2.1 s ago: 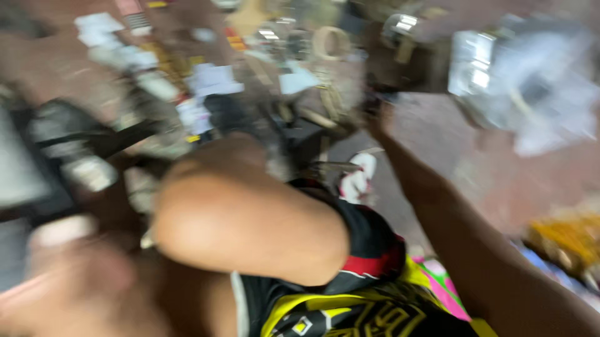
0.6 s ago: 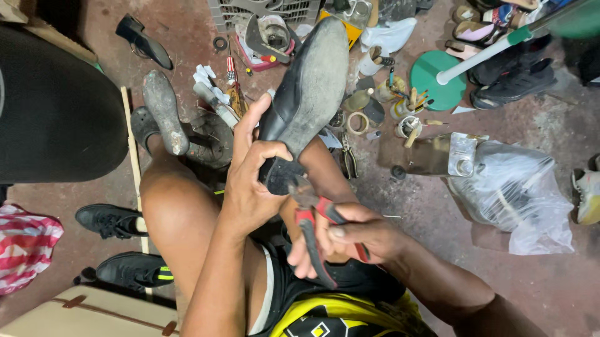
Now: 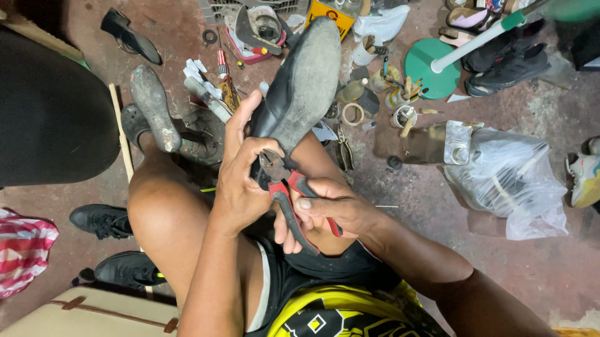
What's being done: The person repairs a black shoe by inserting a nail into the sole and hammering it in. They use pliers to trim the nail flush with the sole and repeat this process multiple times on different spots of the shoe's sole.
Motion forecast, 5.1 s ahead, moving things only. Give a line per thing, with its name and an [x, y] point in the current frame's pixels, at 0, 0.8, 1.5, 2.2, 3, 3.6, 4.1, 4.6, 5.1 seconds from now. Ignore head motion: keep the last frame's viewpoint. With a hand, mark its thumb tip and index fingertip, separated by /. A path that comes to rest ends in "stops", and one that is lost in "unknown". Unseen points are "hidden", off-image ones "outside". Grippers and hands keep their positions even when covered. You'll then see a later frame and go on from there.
black heeled shoe with grey sole: [298, 94] [292, 96] [280, 98] [133, 73] [124, 69] [141, 95] [158, 143] [139, 115] [160, 106]
red-handled cutting pliers: [295, 197] [285, 205] [272, 230] [348, 172] [342, 175] [342, 192] [387, 171] [378, 173] [378, 173]
cobbler's hammer: [334, 209] [334, 209] [334, 209] [334, 209] [334, 209] [334, 209] [334, 209] [331, 211] [346, 151]
left hand: [294, 171]/[278, 150] [289, 173]/[271, 154] [263, 174]/[261, 155] [129, 69]/[110, 64] [118, 48]/[95, 45] [140, 94]/[121, 91] [169, 148]/[136, 144] [172, 143]/[141, 137] [194, 131]/[166, 129]
right hand: [302, 201]/[288, 214] [281, 218]/[273, 234] [289, 216]/[278, 270] [342, 164]/[328, 180] [333, 172]/[326, 189] [333, 187]/[334, 206] [369, 159]/[375, 168] [328, 216]/[326, 201] [359, 177]/[358, 173]

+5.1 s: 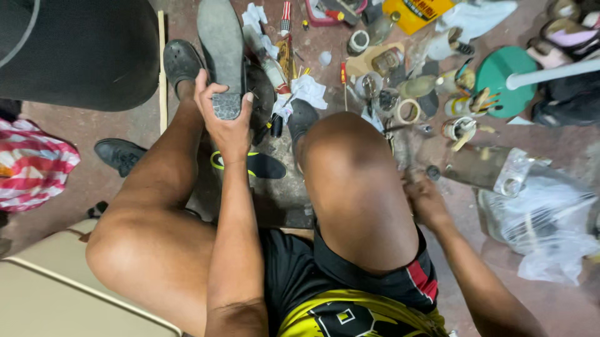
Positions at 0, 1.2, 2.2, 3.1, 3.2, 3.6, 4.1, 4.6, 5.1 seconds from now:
black heeled shoe with grey sole: [223, 54] [244, 51] [238, 55] [196, 75] [200, 81] [180, 94] [190, 83] [222, 75] [227, 82]
cobbler's hammer: [405, 154] [256, 101] [525, 79] [373, 190] [358, 191] [358, 191] hidden hidden hidden
left hand: [251, 91]/[224, 82] [271, 89]/[244, 83] [241, 100]/[241, 90] [209, 135]/[201, 121] [209, 147]/[198, 124] [190, 161]/[179, 141] [196, 167]/[197, 132] [189, 121]/[213, 114] [231, 146]/[229, 127]
right hand: [402, 182]/[401, 176] [301, 152]/[311, 132] [473, 115]/[475, 103] [360, 205]/[362, 198] [358, 206]/[359, 195] [355, 193]/[359, 178] [367, 103]/[371, 104] [362, 91]/[367, 91] [363, 90]/[370, 89]

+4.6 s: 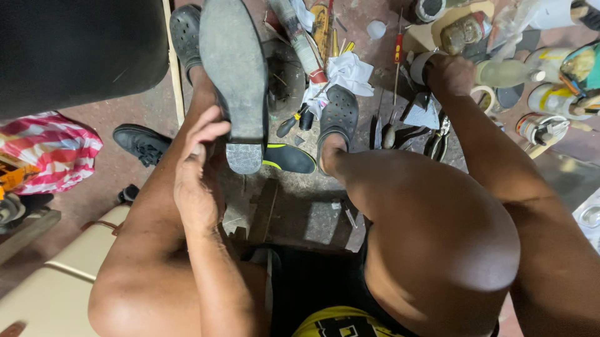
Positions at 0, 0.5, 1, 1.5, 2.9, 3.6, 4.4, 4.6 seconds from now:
black heeled shoe with grey sole: [236, 80] [244, 85] [220, 85] [221, 88] [238, 66] [220, 33] [386, 160] [413, 209]
small nail: hidden hidden hidden hidden hidden hidden [506, 286] [434, 317]
left hand: [199, 148]/[227, 130] [250, 166]/[248, 147] [235, 171]/[232, 149] [246, 174]/[234, 148] [275, 140]/[241, 115] [259, 102]/[223, 80] [372, 274]/[332, 236] [350, 305]/[352, 274]
right hand: [422, 58]/[428, 58] [423, 60]/[432, 58] [429, 65]/[435, 62] [428, 65]/[432, 66] [458, 63]/[462, 64] [447, 143]/[445, 144] [544, 283]/[547, 279] [446, 317]/[455, 319]

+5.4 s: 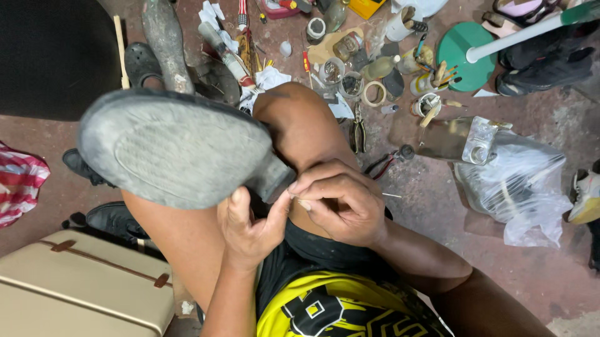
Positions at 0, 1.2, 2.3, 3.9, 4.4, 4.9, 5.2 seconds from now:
black heeled shoe with grey sole: [183, 150] [191, 92] [190, 94] [174, 17] [166, 31] [176, 59] [160, 50]
small nail: [292, 192] [270, 173] [273, 177] hidden hidden hidden hidden
left hand: [285, 194]/[240, 185] [285, 188]/[214, 134] [284, 186]/[223, 141] [181, 1]/outside outside/[160, 1] [161, 24]/[149, 13] [177, 69]/[162, 60]
right hand: [301, 197]/[307, 191] [280, 177]/[279, 169] [282, 178]/[281, 171] unknown

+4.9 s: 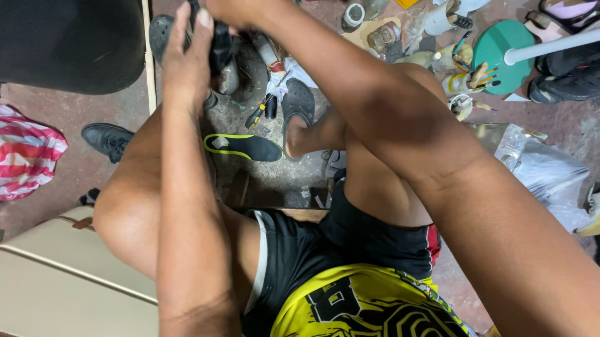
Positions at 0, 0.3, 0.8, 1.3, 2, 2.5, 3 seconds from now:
black heeled shoe with grey sole: [216, 39] [201, 29] [211, 49] [216, 64] [219, 70] [222, 62] [221, 57]
left hand: [208, 1]/outside [217, 51]/[197, 39] [225, 74]/[212, 75] [199, 87]/[200, 72] [231, 91]/[198, 74] [213, 92]/[191, 80] [223, 89]/[207, 75]
right hand: outside/[200, 15] [215, 33]/[217, 25] [232, 51]/[235, 46] [228, 62]/[233, 57] [227, 62]/[231, 58] [230, 67]/[232, 65] [221, 75]/[225, 71]

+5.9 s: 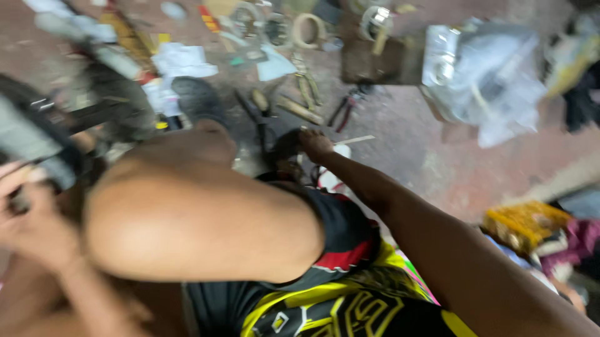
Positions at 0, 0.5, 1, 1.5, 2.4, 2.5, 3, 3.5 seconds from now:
black heeled shoe with grey sole: [33, 136] outside outside outside [2, 102] [0, 100] [15, 102] [16, 106]
cobbler's hammer: [305, 161] [314, 96] [119, 123] [101, 133] [103, 146] [110, 132] [111, 122] [110, 145]
left hand: [39, 177]/[26, 176] [62, 142]/[49, 141] [68, 128]/[55, 128] [70, 130]/[59, 130] [68, 133]/[54, 133] [69, 133]/[52, 131] [57, 125]/[41, 125] [61, 127]/[45, 128]
right hand: [294, 145]/[291, 127] [323, 111]/[320, 106] [179, 166]/[171, 145] [158, 175]/[146, 148] [154, 177]/[143, 149] [162, 171]/[156, 145] [163, 166]/[159, 138] [158, 179]/[149, 149]

